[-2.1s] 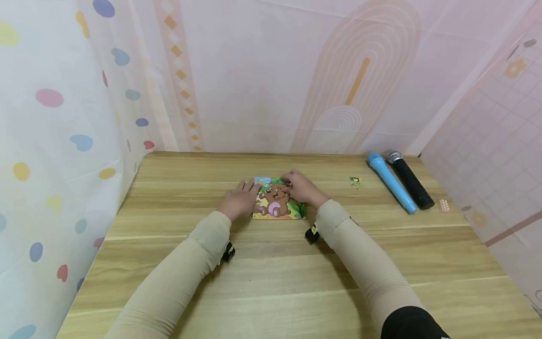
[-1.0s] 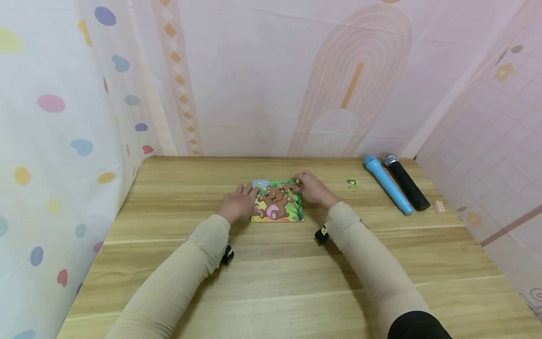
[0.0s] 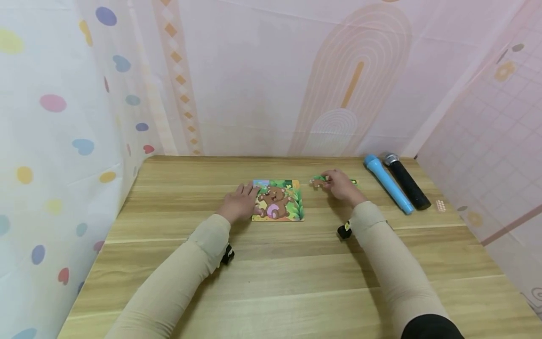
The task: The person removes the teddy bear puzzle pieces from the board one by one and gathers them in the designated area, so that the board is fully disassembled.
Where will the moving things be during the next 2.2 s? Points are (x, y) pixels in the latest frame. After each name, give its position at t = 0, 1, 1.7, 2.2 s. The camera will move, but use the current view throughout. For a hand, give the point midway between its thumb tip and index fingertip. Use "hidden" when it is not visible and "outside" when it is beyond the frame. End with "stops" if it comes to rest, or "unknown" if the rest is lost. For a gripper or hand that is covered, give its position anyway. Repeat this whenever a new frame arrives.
green and brown bear-head puzzle piece: (319, 182) (333, 181) stops
right hand: (310, 180) (323, 179) (324, 181) (317, 178)

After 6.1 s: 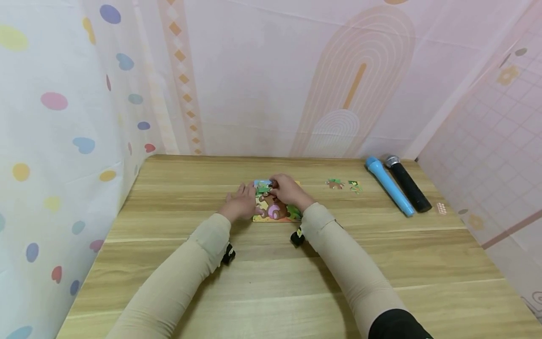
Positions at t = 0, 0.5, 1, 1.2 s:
blue and green corner puzzle piece: (264, 186) (273, 184) (286, 180) (289, 180)
right hand: (257, 185) (266, 182) (277, 178) (281, 177)

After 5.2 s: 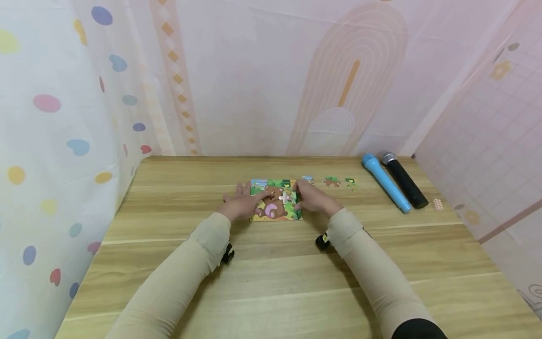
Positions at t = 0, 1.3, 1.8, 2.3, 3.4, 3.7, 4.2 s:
bear-paw and leaves puzzle piece: (290, 197) (290, 197) (290, 196) (291, 196) (299, 194) (311, 194) (328, 194)
right hand: (280, 199) (280, 197) (280, 197) (280, 196) (291, 192) (301, 193) (318, 192)

